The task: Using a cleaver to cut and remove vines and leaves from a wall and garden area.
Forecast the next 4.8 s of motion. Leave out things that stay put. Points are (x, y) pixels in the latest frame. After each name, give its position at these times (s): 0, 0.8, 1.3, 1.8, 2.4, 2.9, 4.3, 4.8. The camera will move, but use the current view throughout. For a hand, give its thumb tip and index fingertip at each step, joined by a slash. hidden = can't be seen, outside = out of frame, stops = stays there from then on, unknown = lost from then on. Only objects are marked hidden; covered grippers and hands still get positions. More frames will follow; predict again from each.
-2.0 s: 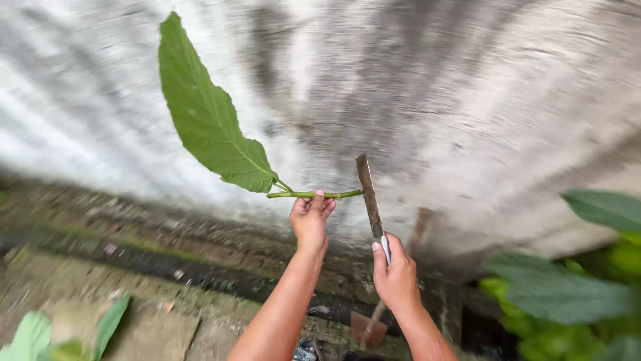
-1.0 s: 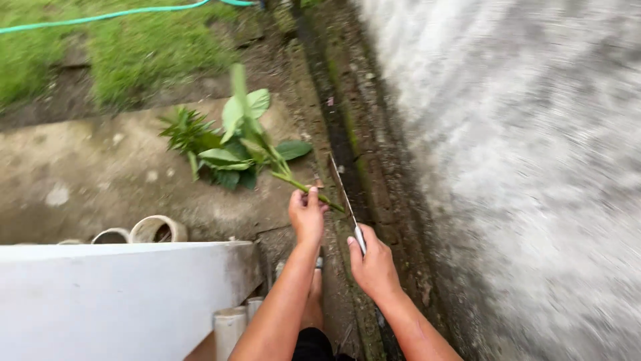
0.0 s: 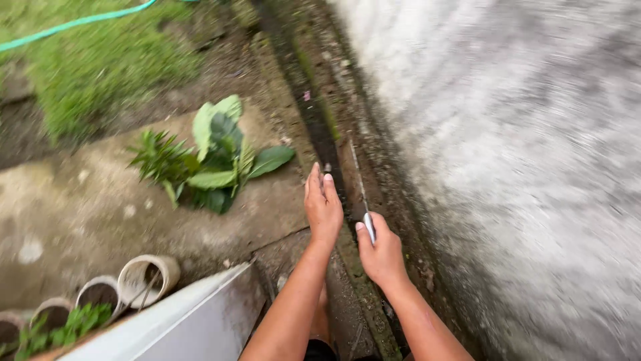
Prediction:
rusty cleaver with silver handle: (357, 193) outside outside outside outside outside outside outside
left hand: (327, 176)/(316, 164) outside outside outside outside outside outside outside
right hand: (360, 225)/(365, 215) outside outside outside outside outside outside outside

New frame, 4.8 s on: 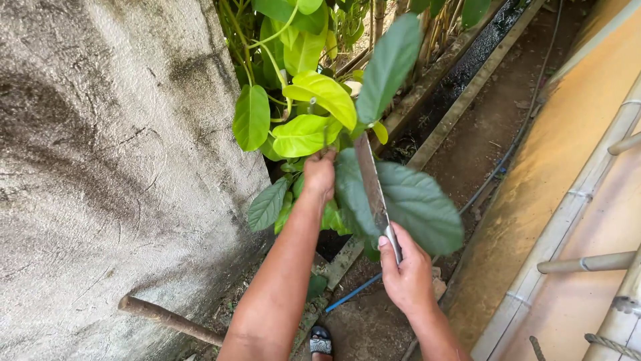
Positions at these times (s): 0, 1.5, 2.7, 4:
rusty cleaver with silver handle: (374, 193) (280, 229) (263, 222) (249, 229)
bunch of stems with broad dark green leaves: (366, 170) (257, 257) (253, 261) (256, 274)
left hand: (333, 147)/(336, 143) (250, 206)/(255, 205) (244, 216)/(242, 212) (245, 229)/(238, 224)
right hand: (382, 240)/(388, 223) (301, 265)/(303, 249) (294, 253)/(292, 238) (278, 254)/(274, 237)

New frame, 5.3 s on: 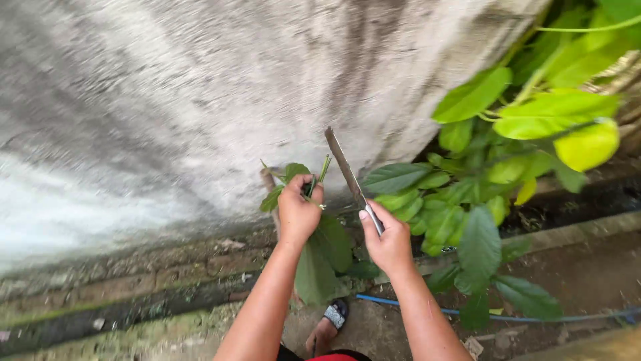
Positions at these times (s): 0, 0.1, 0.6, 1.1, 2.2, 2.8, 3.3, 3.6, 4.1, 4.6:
rusty cleaver with silver handle: (351, 178) (315, 187) (94, 268) outside outside outside outside outside outside (48, 340)
bunch of stems with broad dark green leaves: (316, 229) (292, 241) (152, 311) outside outside outside outside outside hidden hidden
left hand: (320, 184)/(315, 179) (287, 202)/(282, 196) (70, 300)/(65, 297) outside outside outside outside outside outside outside
right hand: (363, 213)/(366, 201) (332, 218)/(335, 206) (129, 294)/(132, 273) outside outside outside outside outside outside outside

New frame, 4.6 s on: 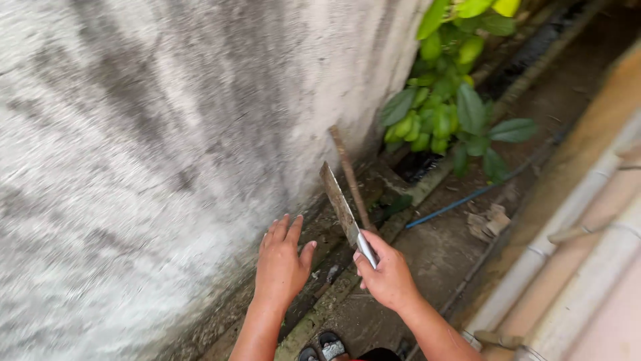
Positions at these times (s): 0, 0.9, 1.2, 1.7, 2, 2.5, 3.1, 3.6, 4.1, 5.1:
rusty cleaver with silver handle: (344, 213) (469, 159) (493, 140) (506, 118) (501, 87) (493, 50) (472, 96) (445, 152) (429, 165) (428, 150)
long green stalk with a few leaves: (441, 95) (441, 95) (441, 95) (441, 95) (441, 95) (432, 65) (406, 120) (394, 182) (372, 193) (360, 195)
left hand: (312, 243)/(297, 217) (454, 161)/(446, 142) (476, 123)/(466, 110) (490, 80)/(480, 74) (496, 39)/(484, 36) (495, 14)/(480, 6) (460, 79)/(457, 78) (427, 154)/(425, 147) (397, 174)/(393, 176) (385, 152)/(379, 145)
right hand: (356, 258)/(355, 233) (475, 189)/(474, 178) (497, 168)/(496, 159) (505, 142)/(507, 136) (505, 106)/(507, 102) (495, 63)/(493, 60) (473, 101)/(472, 91) (444, 154)/(443, 146) (427, 167)/(425, 160) (425, 150)/(422, 147)

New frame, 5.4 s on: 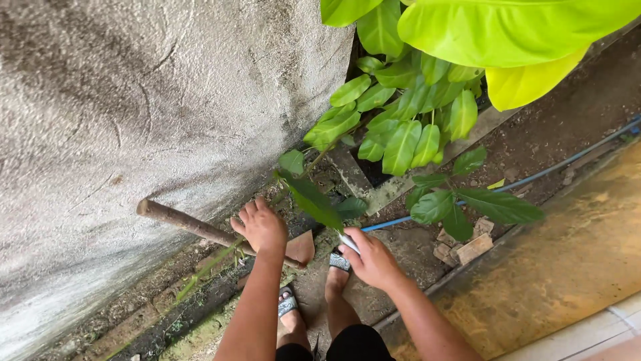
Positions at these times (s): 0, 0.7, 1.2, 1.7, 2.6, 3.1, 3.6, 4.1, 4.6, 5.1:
rusty cleaver with silver handle: (344, 238) (407, 161) (314, 189) (321, 188) (348, 163) (369, 165) (339, 190) (277, 218) outside outside
long green stalk with a few leaves: (268, 211) (269, 228) (280, 217) (296, 212) (306, 208) (300, 218) (284, 233) (217, 249) outside outside
left hand: (268, 209)/(261, 203) (279, 219)/(281, 221) (290, 203)/(285, 205) (301, 198)/(300, 202) (306, 210)/(304, 214) (301, 218)/(298, 221) (278, 228)/(281, 238) (216, 254)/(223, 248) outside outside
right hand: (343, 245)/(346, 233) (373, 194)/(378, 186) (323, 218)/(330, 205) (332, 218)/(342, 197) (354, 187)/(361, 189) (375, 196)/(378, 189) (342, 215)/(346, 218) (284, 261)/(290, 246) outside outside

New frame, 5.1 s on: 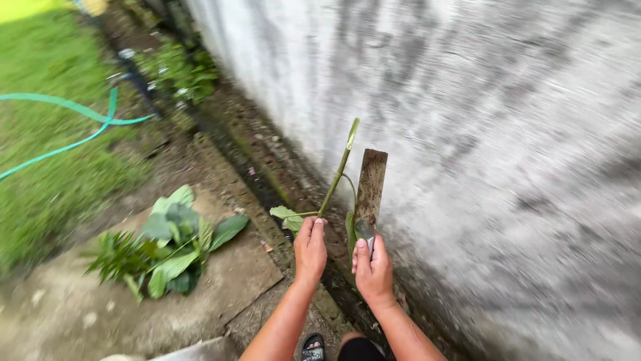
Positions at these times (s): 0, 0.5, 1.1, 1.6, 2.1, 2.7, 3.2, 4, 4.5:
rusty cleaver with silver handle: (370, 199) (222, 173) (132, 166) (121, 162) (196, 121) (429, 211) outside outside outside
long green stalk with a few leaves: (324, 209) (186, 200) (99, 187) (98, 208) (109, 174) hidden hidden hidden hidden
left hand: (317, 221)/(324, 224) (198, 215)/(200, 210) (116, 204)/(119, 201) (118, 219)/(114, 227) (186, 143)/(182, 141) (396, 185)/(397, 172) outside outside outside
right hand: (360, 240)/(358, 235) (234, 205)/(235, 211) (152, 182)/(152, 184) (135, 178)/(138, 182) (198, 143)/(200, 143) (398, 241)/(402, 237) outside outside outside

